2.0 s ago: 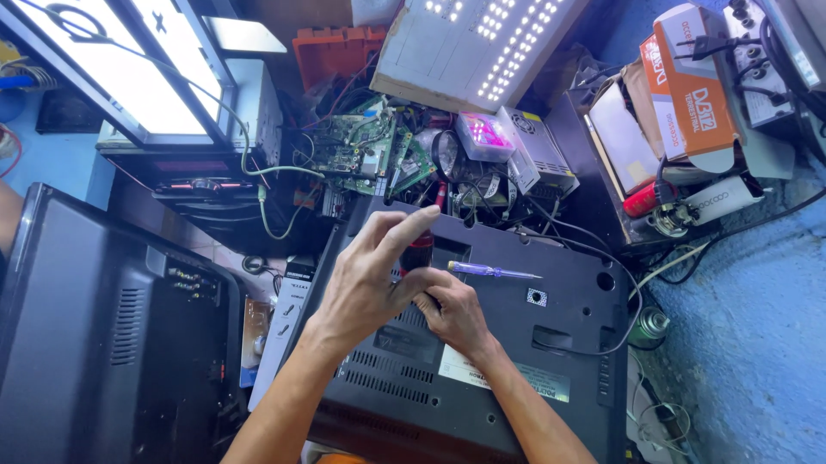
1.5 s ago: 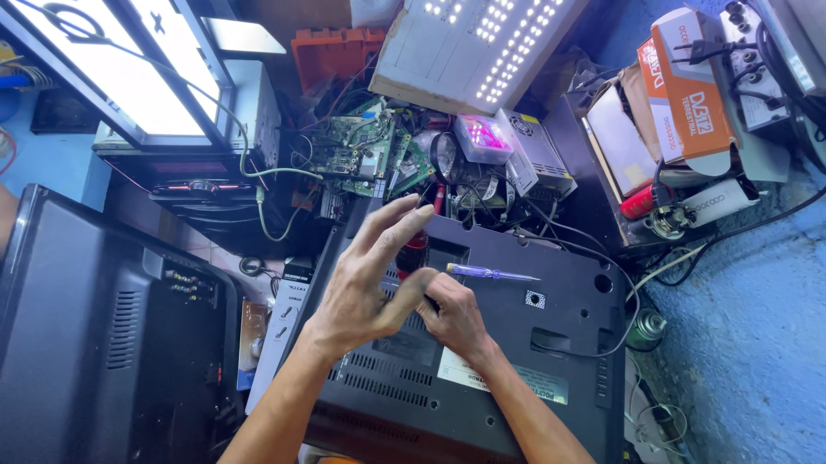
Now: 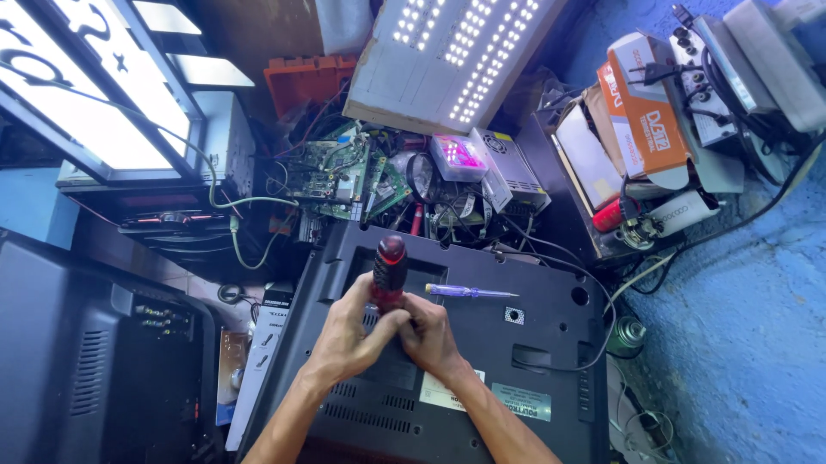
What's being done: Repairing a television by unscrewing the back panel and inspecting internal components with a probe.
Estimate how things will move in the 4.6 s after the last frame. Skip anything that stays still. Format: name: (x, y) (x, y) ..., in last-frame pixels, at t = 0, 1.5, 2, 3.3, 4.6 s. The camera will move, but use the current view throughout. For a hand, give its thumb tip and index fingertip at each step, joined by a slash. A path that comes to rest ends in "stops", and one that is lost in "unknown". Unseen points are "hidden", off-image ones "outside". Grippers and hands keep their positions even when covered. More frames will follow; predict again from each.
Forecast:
red and black screwdriver: (388, 273) (379, 298) (327, 283) (310, 301) (310, 299)
left hand: (403, 313)/(395, 286) (395, 311)/(385, 308) (371, 301)/(362, 299) (349, 324)/(344, 316) (347, 321)/(343, 314)
right hand: (388, 305)/(387, 315) (389, 318)/(392, 321) (386, 308)/(391, 310) (438, 275)/(433, 261) (458, 273)/(455, 270)

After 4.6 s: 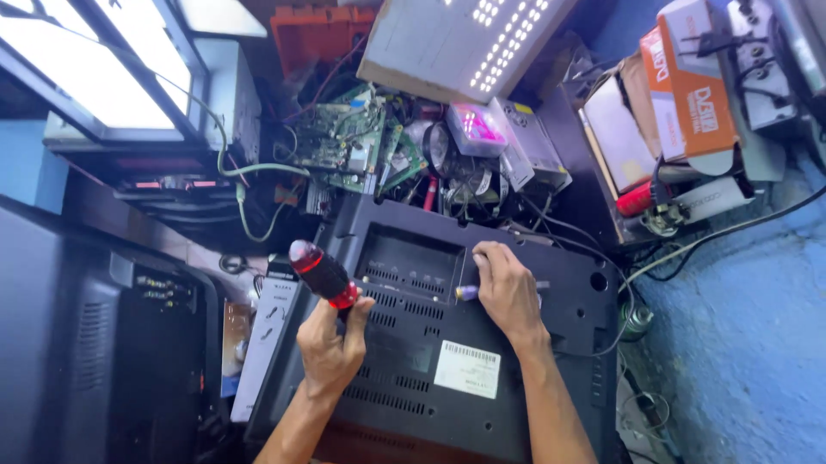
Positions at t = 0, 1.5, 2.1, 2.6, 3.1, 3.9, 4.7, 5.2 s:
red and black screwdriver: (328, 278) (330, 278) (331, 278) (332, 288) (293, 312) (313, 338) stops
left hand: (366, 303)/(362, 295) (368, 306)/(362, 297) (369, 305)/(363, 298) (366, 303)/(358, 296) (330, 315)/(326, 313) (344, 341)/(330, 328) (340, 340)/(333, 324) (337, 342)/(328, 316)
right hand: (480, 258)/(476, 254) (499, 264)/(480, 252) (499, 263)/(479, 247) (481, 260)/(468, 250) (390, 308)/(383, 294) (353, 338)/(331, 332) (335, 342)/(332, 329) (335, 339)/(333, 332)

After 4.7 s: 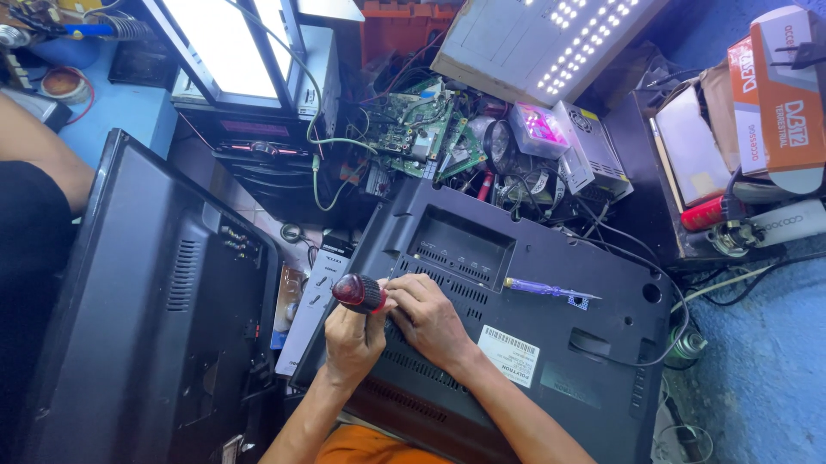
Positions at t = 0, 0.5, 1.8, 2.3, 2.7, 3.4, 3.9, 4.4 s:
red and black screwdriver: (364, 295) (362, 296) (368, 294) (376, 295) (368, 288) (378, 304) (388, 303) (381, 299)
left hand: (387, 305)/(383, 289) (385, 306)/(381, 280) (394, 299)/(387, 300) (389, 304)/(390, 295) (386, 300)/(381, 290) (384, 318)/(389, 288) (389, 315)/(396, 292) (388, 317)/(395, 262)
right hand: (383, 306)/(381, 294) (383, 304)/(382, 297) (381, 306)/(388, 302) (381, 298)/(388, 306) (393, 302)/(381, 305) (402, 309)/(394, 312) (398, 312)/(387, 306) (386, 307)/(386, 312)

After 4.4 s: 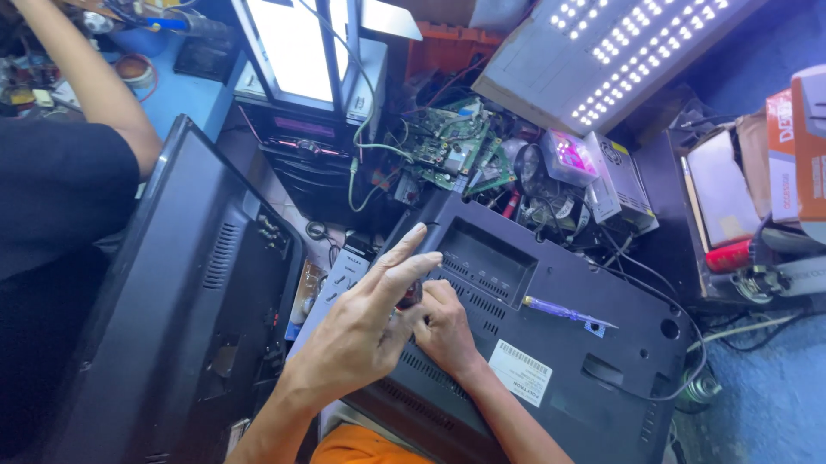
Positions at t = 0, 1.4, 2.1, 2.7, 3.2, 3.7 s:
red and black screwdriver: (410, 295) (414, 293) (403, 286) (413, 288) (412, 282) (397, 263)
left hand: (422, 308)/(437, 257) (423, 299)/(402, 303) (426, 302)/(408, 296) (429, 303)/(397, 301) (424, 297)/(406, 301) (419, 289)/(419, 286)
right hand: (410, 306)/(409, 310) (424, 315)/(414, 306) (407, 306)/(406, 300) (421, 315)/(407, 300) (407, 306)/(409, 294) (421, 308)/(412, 294)

